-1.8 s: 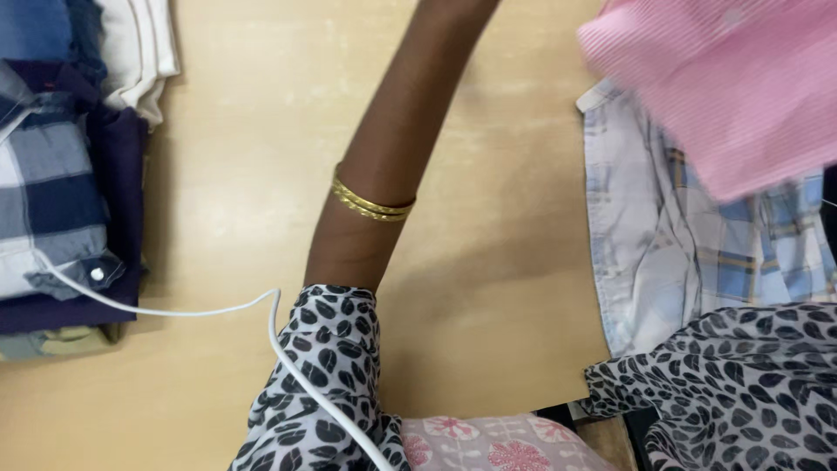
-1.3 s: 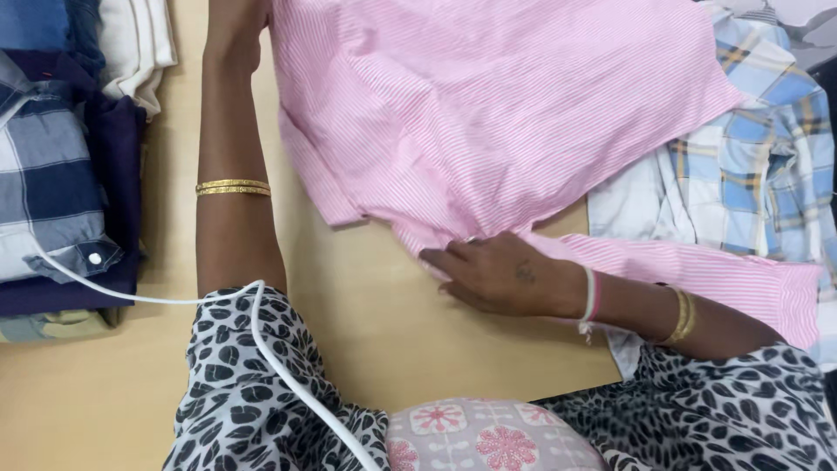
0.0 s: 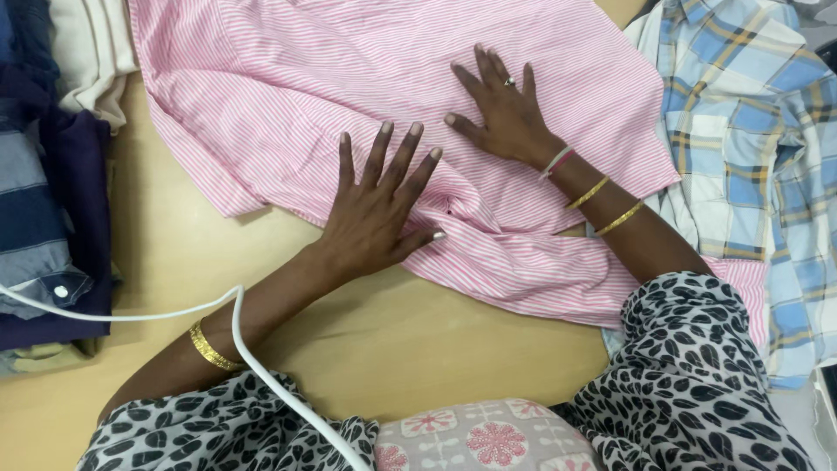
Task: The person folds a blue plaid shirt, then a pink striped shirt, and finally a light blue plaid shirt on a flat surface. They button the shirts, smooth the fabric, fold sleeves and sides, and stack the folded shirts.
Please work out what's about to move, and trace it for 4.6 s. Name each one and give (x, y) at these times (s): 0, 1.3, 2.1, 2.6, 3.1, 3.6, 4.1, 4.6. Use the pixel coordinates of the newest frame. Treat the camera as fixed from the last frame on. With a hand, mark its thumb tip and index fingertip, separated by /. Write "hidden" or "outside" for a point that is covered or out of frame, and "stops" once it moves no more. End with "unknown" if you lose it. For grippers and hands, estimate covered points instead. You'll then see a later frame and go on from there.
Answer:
pink striped shirt: (418, 118) (383, 126) (384, 133) (379, 138) (384, 137) (385, 131) stops
left hand: (436, 229)/(428, 145) (275, 149)/(229, 102) (266, 154)/(227, 109) (252, 295)/(265, 248) (183, 302)/(208, 280) (302, 150)/(275, 91) (277, 127)/(236, 73) (268, 104)/(233, 53)
right hand: (445, 122)/(456, 65) (462, 80)/(477, 34) (590, 222)/(592, 210) (540, 169)/(545, 118) (549, 162)/(553, 112) (465, 192)/(457, 127) (476, 157)/(477, 91) (504, 115)/(525, 55)

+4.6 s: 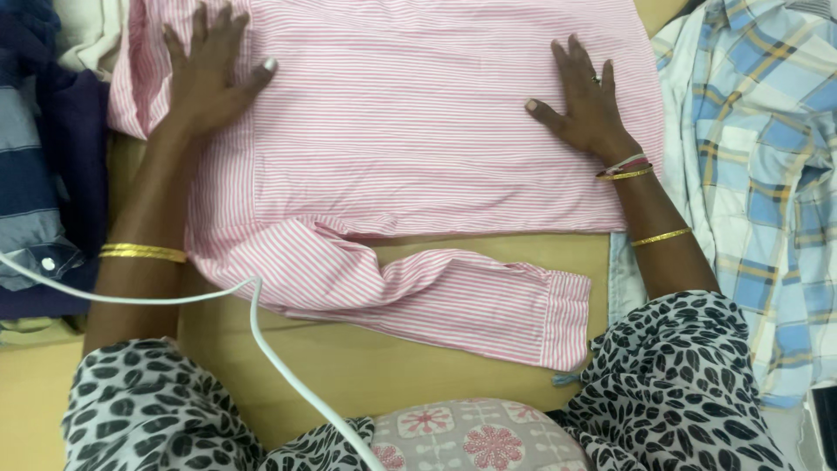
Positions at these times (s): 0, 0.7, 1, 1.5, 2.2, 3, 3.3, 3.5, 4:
pink striped shirt: (399, 111) (404, 100) (398, 56) (387, 51) (376, 51) (380, 51) (385, 51) (379, 51) (387, 50)
left hand: (284, 75)/(248, 16) (258, 202)/(262, 211) (227, 19)/(223, 29) (221, 81)/(189, 50) (211, 99)/(178, 76) (220, 118)/(192, 81) (210, 108)/(190, 80) (192, 123)/(194, 105) (242, 122)/(235, 90)
right hand: (527, 110)/(556, 49) (592, 225)/(585, 216) (591, 87)/(607, 59) (609, 82)/(631, 38) outside outside (611, 90)/(600, 91) (631, 82)/(624, 82) (663, 94)/(661, 83)

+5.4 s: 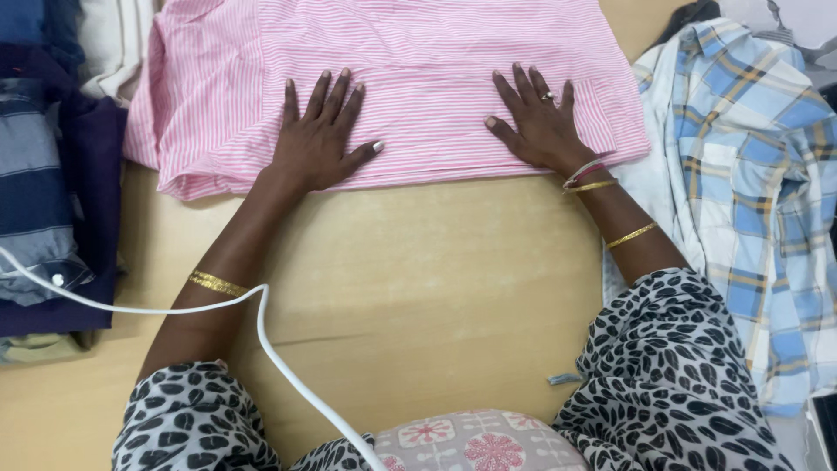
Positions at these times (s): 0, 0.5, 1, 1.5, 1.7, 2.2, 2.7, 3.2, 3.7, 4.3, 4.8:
pink striped shirt: (392, 89) (398, 144) (395, 146) (396, 145) (398, 146) (395, 149) (396, 172) (400, 172) (403, 171) (401, 165) (395, 164)
left hand: (381, 146)/(360, 86) (382, 180)/(360, 152) (271, 54)/(226, 21) (210, 48)/(178, 10) (206, 60)/(185, 17) (194, 34)/(196, 13) (167, 135)/(180, 115) (166, 110)/(176, 94) (264, 70)/(265, 80) (264, 86)/(263, 99) (235, 163)/(245, 131)
right hand: (487, 124)/(498, 75) (481, 166)/(497, 112) (490, 51)/(504, 16) (557, 37)/outside (555, 44)/(540, 20) (585, 55)/(585, 54) (612, 128)/(604, 102) (596, 141)/(591, 126) (482, 112)/(492, 66) outside outside

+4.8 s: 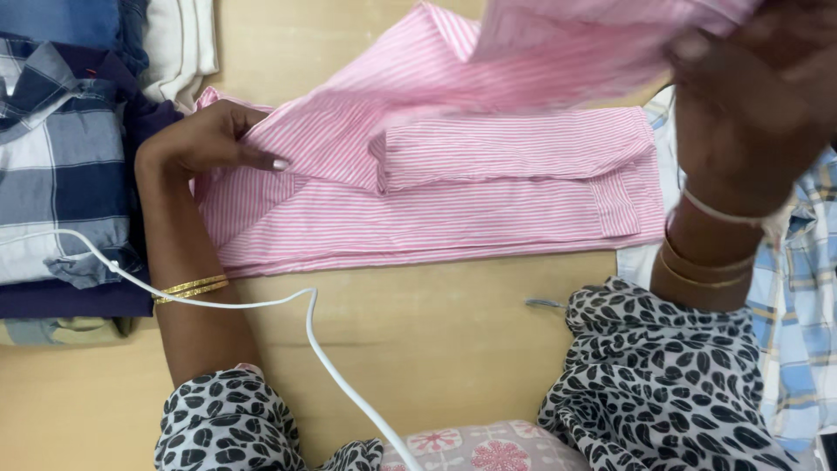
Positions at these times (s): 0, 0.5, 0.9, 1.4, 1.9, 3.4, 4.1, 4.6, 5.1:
pink striped shirt: (432, 177) (440, 185) (427, 185) (426, 182) (433, 187) (402, 157) (400, 163) (403, 160) (364, 154)
left hand: (274, 168)/(285, 139) (257, 164)/(264, 148) (270, 145)/(268, 142) (272, 138)/(266, 127) (236, 120)/(246, 106) (444, 131)/(412, 86) (510, 172)/(494, 120) (510, 170)/(491, 115) (488, 141)/(464, 74)
right hand: (692, 43)/(700, 16) (693, 129)/(718, 103) (629, 146)/(635, 129) (635, 157)/(621, 147) (505, 163)/(504, 124) (602, 120)/(617, 107) (628, 112)/(638, 153) (596, 137)/(617, 98) (545, 121)/(541, 92)

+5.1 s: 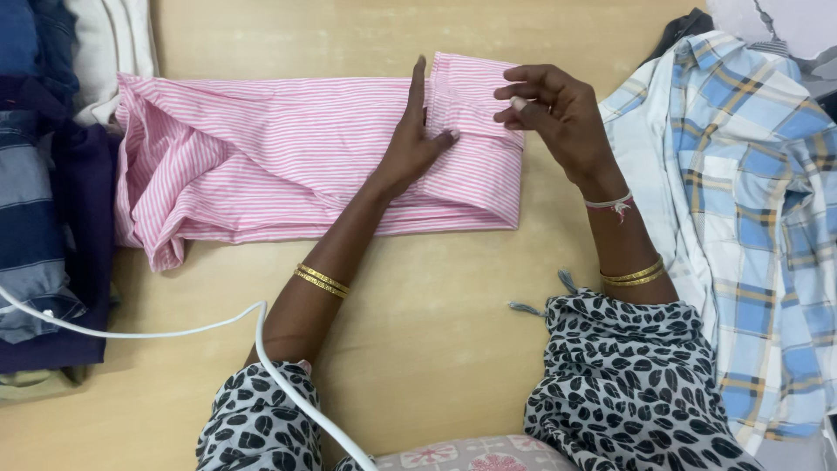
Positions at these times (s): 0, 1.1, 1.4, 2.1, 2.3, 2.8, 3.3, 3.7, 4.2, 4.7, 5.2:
pink striped shirt: (324, 157) (314, 156) (312, 157) (313, 156) (320, 150) (405, 145) (410, 138) (425, 136) (429, 128) (352, 128) (330, 130)
left hand: (457, 132)/(426, 63) (406, 153)/(392, 118) (405, 141)/(389, 103) (434, 170)/(402, 116) (442, 169)/(407, 115) (441, 173)/(403, 111) (368, 147)/(310, 99) (376, 142)/(327, 88) (394, 149)/(359, 99) (309, 75)/(308, 48) (257, 101)/(232, 95)
right hand: (514, 106)/(507, 76) (464, 149)/(473, 94) (428, 193)/(424, 134) (473, 132)/(474, 136) (475, 143)/(481, 108) (549, 124)/(558, 84) (559, 124)/(568, 86) (567, 120)/(579, 82) (576, 108)/(593, 65) (368, 83)/(363, 8) (354, 139)/(361, 75)

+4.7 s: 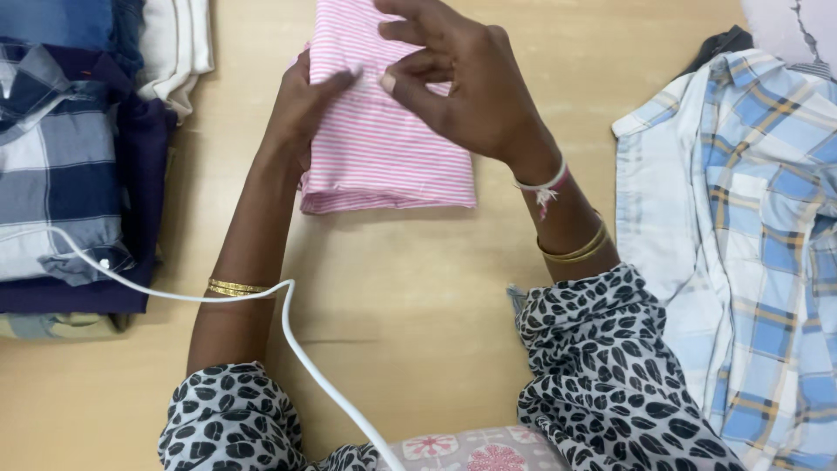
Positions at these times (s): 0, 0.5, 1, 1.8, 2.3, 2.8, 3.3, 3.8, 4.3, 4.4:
pink striped shirt: (386, 120) (364, 122) (354, 120) (354, 133) (352, 134) (351, 135) (352, 132) (423, 145) (445, 49) (446, 90)
left hand: (351, 68)/(351, 43) (298, 91)/(276, 84) (267, 79)/(262, 80) (313, 84)/(302, 40) (407, 81)/(389, 59) (390, 104)/(364, 69) (371, 98)/(363, 78) (419, 133)/(381, 81) (319, 51)/(342, 80) (307, 66)/(357, 99)
right hand: (406, 78)/(407, 8) (386, 132)/(397, 71) (392, 141)/(398, 85) (392, 146)/(398, 91) (391, 149)/(402, 96) (393, 149)/(403, 93) (418, 120)/(432, 103) (480, 131)/(499, 101) (511, 99)/(522, 90) (456, 178)/(456, 173)

